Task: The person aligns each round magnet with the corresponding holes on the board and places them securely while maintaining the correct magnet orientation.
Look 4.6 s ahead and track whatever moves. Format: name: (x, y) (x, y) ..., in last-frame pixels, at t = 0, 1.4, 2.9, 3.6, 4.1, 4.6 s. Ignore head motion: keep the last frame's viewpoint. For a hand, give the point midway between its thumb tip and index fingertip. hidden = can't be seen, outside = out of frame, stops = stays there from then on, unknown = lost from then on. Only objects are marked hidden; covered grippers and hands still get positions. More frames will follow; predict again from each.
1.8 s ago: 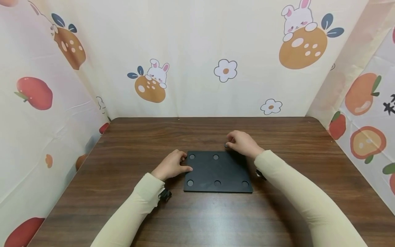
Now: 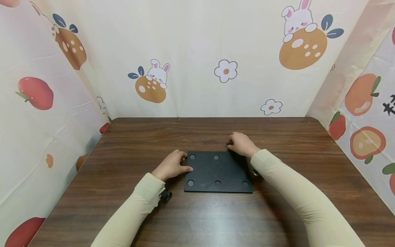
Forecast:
small round dark magnet: (228, 146) (231, 150) (219, 171) (216, 180) stops
right hand: (228, 146) (231, 152) (219, 174) (217, 184) stops

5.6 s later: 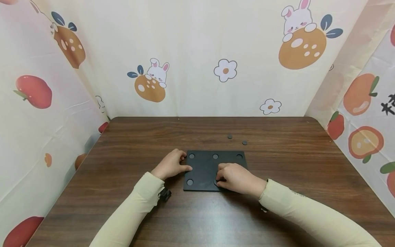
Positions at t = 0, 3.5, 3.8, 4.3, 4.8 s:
right hand: (217, 186) (245, 137) (246, 138) (247, 141) (247, 142)

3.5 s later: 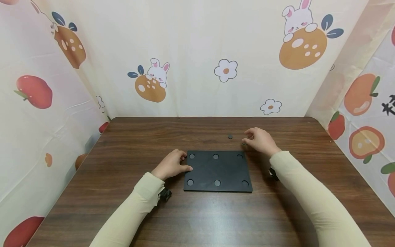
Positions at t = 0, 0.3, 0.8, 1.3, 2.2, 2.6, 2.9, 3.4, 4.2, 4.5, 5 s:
small round dark magnet: (244, 143) (244, 143) (245, 142) (245, 143) (245, 143) (245, 143) (245, 144) (246, 145) (245, 149) (243, 151) (240, 154)
right hand: (245, 138) (246, 138) (247, 141) (247, 142) (247, 143) (247, 143) (247, 144) (247, 146) (247, 150) (245, 152) (241, 156)

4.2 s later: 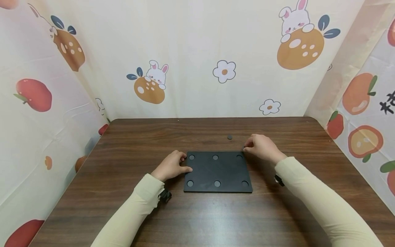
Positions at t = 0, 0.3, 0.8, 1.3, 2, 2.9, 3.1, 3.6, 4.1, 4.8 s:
small round dark magnet: (244, 149) (242, 151) (239, 155) stops
right hand: (246, 150) (244, 152) (240, 156) (240, 157) (241, 158) (240, 158) (240, 158) (239, 158) (239, 150) (234, 140)

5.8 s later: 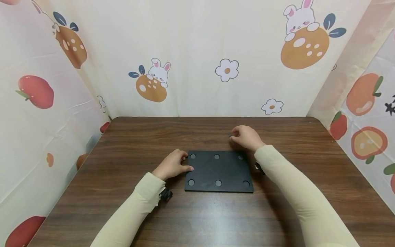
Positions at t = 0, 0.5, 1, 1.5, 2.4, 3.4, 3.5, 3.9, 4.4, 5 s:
small round dark magnet: (231, 138) (231, 138) (231, 138) (232, 138) (232, 140) (236, 147) (236, 147) (237, 151) (238, 157) (240, 166)
right hand: (232, 136) (232, 137) (232, 136) (232, 136) (233, 140) (237, 148) (238, 148) (238, 152) (239, 159) (241, 168)

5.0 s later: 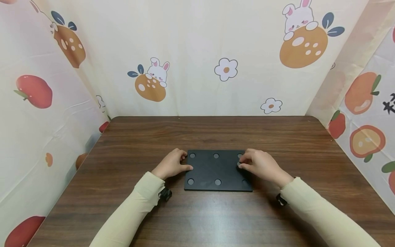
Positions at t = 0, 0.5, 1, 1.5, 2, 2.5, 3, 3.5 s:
small round dark magnet: (239, 165) (241, 171) (244, 175) (245, 178) (245, 179) stops
right hand: (240, 167) (243, 173) (245, 177) (246, 180) (247, 182) stops

